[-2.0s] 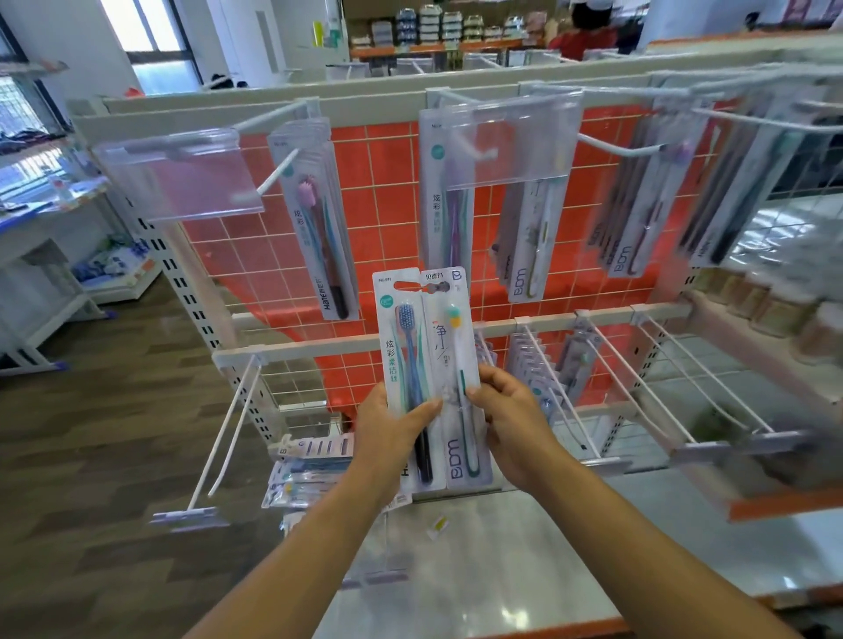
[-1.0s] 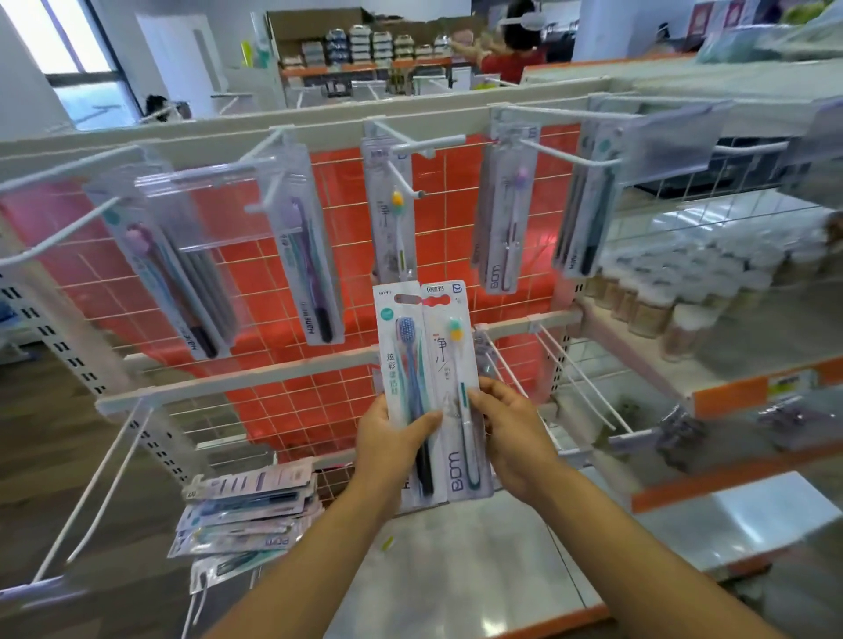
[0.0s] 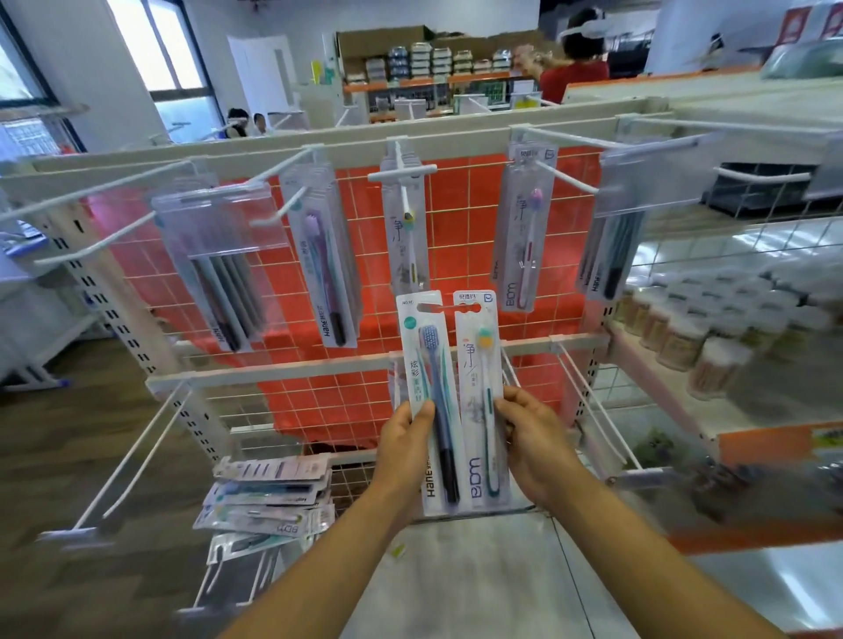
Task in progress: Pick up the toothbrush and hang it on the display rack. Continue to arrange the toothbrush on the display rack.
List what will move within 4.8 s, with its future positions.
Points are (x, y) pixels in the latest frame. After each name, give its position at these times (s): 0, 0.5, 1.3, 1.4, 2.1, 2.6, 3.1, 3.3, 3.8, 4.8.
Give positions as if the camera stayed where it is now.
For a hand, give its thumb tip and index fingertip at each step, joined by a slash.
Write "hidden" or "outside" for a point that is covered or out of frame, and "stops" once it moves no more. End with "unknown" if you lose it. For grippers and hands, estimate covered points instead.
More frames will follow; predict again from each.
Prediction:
blue Hane toothbrush pack: (431, 402) (505, 395) (448, 416) (430, 423) (376, 445) (434, 446) (447, 463) (452, 472) (468, 510) (461, 517)
green-tipped BOM toothbrush pack: (482, 399) (538, 392) (492, 410) (471, 412) (421, 434) (477, 436) (487, 458) (490, 470) (506, 507) (488, 519)
left hand: (431, 398)/(446, 395) (501, 398)/(516, 392) (455, 419)/(463, 412) (449, 431)/(446, 415) (393, 449)/(389, 430) (455, 464)/(447, 440) (468, 489)/(455, 463) (473, 503)/(457, 480) (484, 540)/(464, 510) (475, 538)/(464, 521)
right hand: (490, 399)/(475, 395) (534, 395)/(518, 385) (496, 407)/(481, 403) (474, 407)/(460, 404) (407, 445)/(403, 417) (466, 450)/(461, 427) (490, 456)/(470, 452) (485, 471)/(469, 473) (494, 520)/(483, 509) (483, 529)/(478, 523)

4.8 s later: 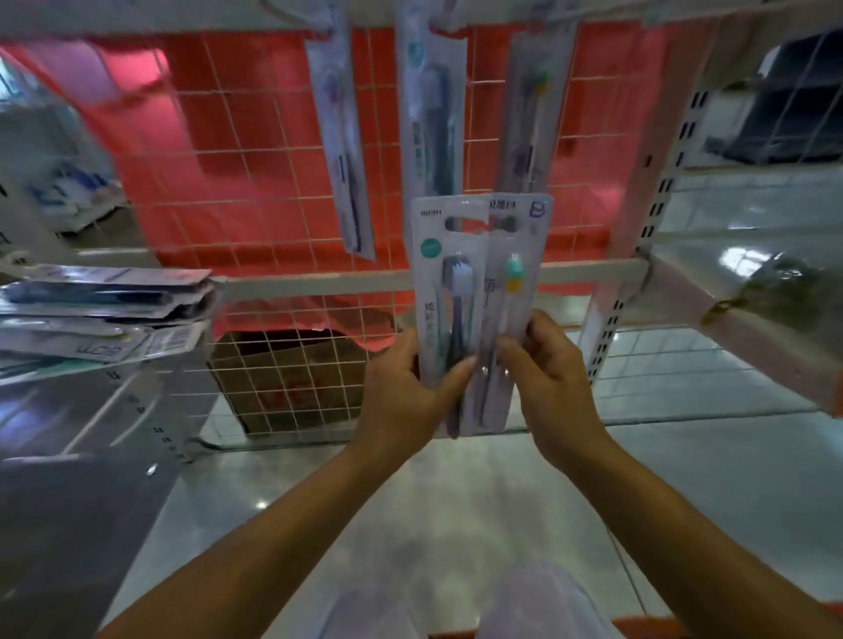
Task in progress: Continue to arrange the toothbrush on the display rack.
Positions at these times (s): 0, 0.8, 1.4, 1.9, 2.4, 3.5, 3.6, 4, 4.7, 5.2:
blue Hane toothbrush pack: (448, 314) (379, 302) (442, 244) (466, 197) (457, 210) (432, 171) stops
green-tipped BOM toothbrush pack: (508, 314) (511, 291) (538, 254) (558, 239) (581, 252) (570, 270) (578, 260) (629, 235) (656, 189) (565, 164)
left hand: (475, 358)/(455, 330) (371, 302)/(385, 324) (458, 259)/(452, 254) (475, 201)/(483, 195) (461, 194)/(465, 195) (430, 326)/(422, 354) (436, 354)/(435, 376) (571, 242)/(595, 277) (624, 272)/(626, 268) (543, 253)/(532, 222)
right hand: (494, 336)/(484, 324) (510, 297)/(501, 288) (550, 260)/(520, 240) (573, 249)/(540, 217) (601, 254)/(569, 227) (590, 253)/(561, 245) (598, 244)/(568, 237) (663, 220)/(616, 214) (688, 170)/(641, 165) (589, 146)/(557, 159)

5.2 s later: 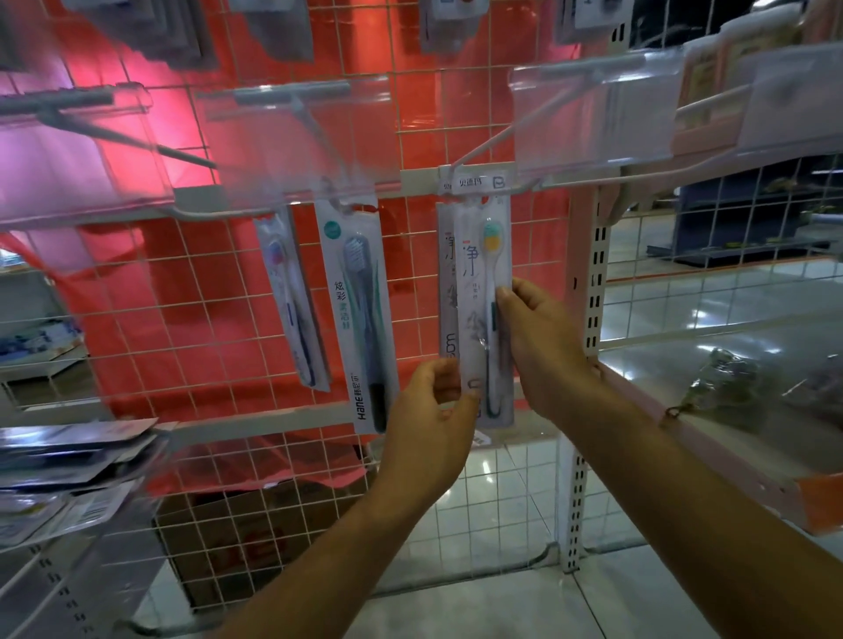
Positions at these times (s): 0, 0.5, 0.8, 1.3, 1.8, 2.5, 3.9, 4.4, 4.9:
green-tipped BOM toothbrush pack: (482, 300) (463, 275) (459, 274) (462, 283) stops
yellow-tipped BOM toothbrush pack: (26, 514) (26, 514) (26, 514) (26, 514) (26, 514) hidden outside outside (51, 426)
teal-bristled Hane toothbrush pack: outside outside outside outside outside hidden outside outside (37, 496)
left hand: (475, 381)/(463, 351) (497, 435)/(488, 392) (477, 443)/(474, 409) (436, 462)/(436, 447) (346, 497)/(343, 502) outside outside outside outside/(57, 443)
right hand: (499, 284)/(475, 296) (470, 266)/(465, 286) (472, 298)/(465, 324) (476, 421)/(480, 440) (331, 503)/(338, 525) (26, 533)/(44, 499) outside outside (29, 516)/(37, 465)

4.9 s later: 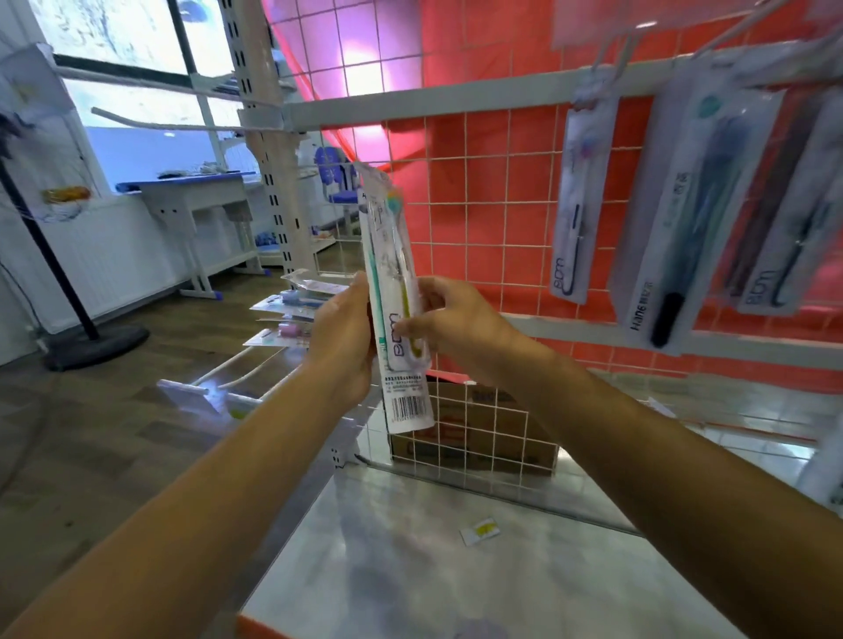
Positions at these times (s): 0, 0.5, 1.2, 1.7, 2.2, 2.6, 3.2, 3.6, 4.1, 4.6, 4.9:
yellow-tipped BOM toothbrush pack: (396, 274) (481, 256) (539, 274) (563, 298) (574, 317) (641, 314) (709, 309) (724, 318) (655, 296) (649, 251) (681, 286)
teal-bristled Hane toothbrush pack: (385, 323) (454, 359) (476, 328) (504, 328) (514, 328) (565, 325) (617, 316) (627, 324) (566, 307) (552, 302) (558, 339)
left hand: (374, 274)/(399, 288) (450, 280)/(485, 300) (475, 316)/(478, 313) (506, 321)/(514, 315) (539, 336)/(533, 321) (598, 342)/(581, 322) (649, 335)/(641, 318) (660, 333)/(649, 318) (618, 336)/(591, 316) (600, 328)/(585, 316) (633, 402)/(604, 363)
right hand: (394, 332)/(393, 299) (460, 336)/(485, 289) (510, 347)/(530, 307) (536, 374)/(547, 325) (545, 398)/(550, 344) (596, 384)/(606, 339) (707, 334)/(664, 338) (707, 345)/(682, 320) (635, 339)/(635, 307) (626, 303)/(630, 293) (667, 349)/(662, 348)

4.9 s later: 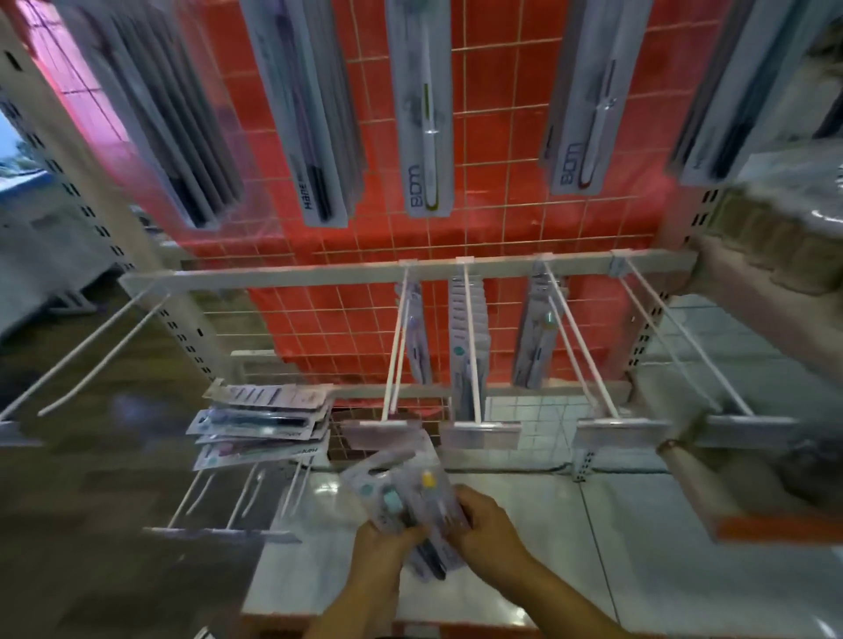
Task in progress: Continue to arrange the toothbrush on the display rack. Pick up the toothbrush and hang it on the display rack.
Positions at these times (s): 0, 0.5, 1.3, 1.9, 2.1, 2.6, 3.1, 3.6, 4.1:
yellow-tipped BOM toothbrush pack: (432, 501) (432, 542) (401, 503) (396, 365) (425, 304) (475, 186) (454, 83) outside outside
teal-bristled Hane toothbrush pack: (391, 511) (387, 556) (355, 513) (350, 378) (372, 326) (402, 244) (361, 167) (335, 106) (320, 118)
left hand: (425, 537)/(413, 518) (426, 584)/(418, 554) (401, 546)/(393, 517) (389, 411)/(396, 369) (408, 343)/(405, 317) (445, 245)/(439, 235) (410, 168)/(414, 163) (391, 111)/(397, 119) (357, 107)/(371, 126)
right hand: (435, 514)/(432, 516) (435, 559)/(430, 557) (405, 528)/(403, 512) (405, 416)/(406, 365) (422, 354)/(424, 306) (474, 235)/(464, 201) (452, 199)/(445, 157) (461, 119)/(439, 69) (427, 87)/(412, 52)

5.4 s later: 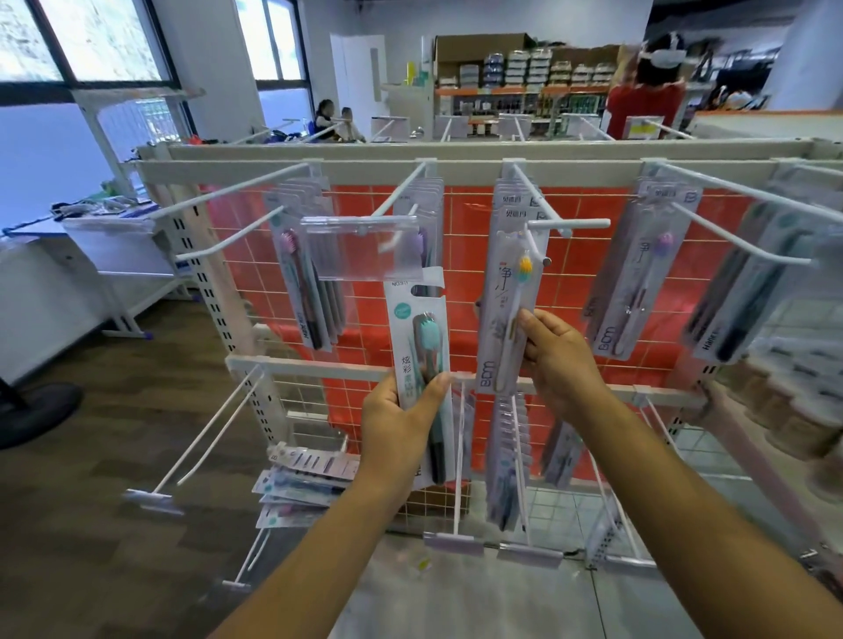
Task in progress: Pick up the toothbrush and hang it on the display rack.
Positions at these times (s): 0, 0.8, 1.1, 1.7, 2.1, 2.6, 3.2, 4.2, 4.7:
teal-bristled Hane toothbrush pack: (423, 375) (409, 383) (406, 385) (412, 390) (392, 396) (406, 392) (566, 403) (711, 428) (734, 470)
left hand: (447, 375)/(442, 365) (410, 358)/(427, 362) (407, 359)/(421, 363) (412, 366)/(429, 371) (388, 369)/(408, 374) (392, 372)/(419, 380) (552, 419)/(559, 409) (680, 432)/(688, 423) (695, 467)/(707, 466)
right hand: (518, 312)/(501, 317) (520, 302)/(508, 312) (526, 334)/(514, 341) (473, 399)/(461, 397) (407, 412)/(401, 403) (433, 401)/(421, 408) (591, 411)/(569, 409) (715, 435)/(710, 416) (759, 469)/(723, 447)

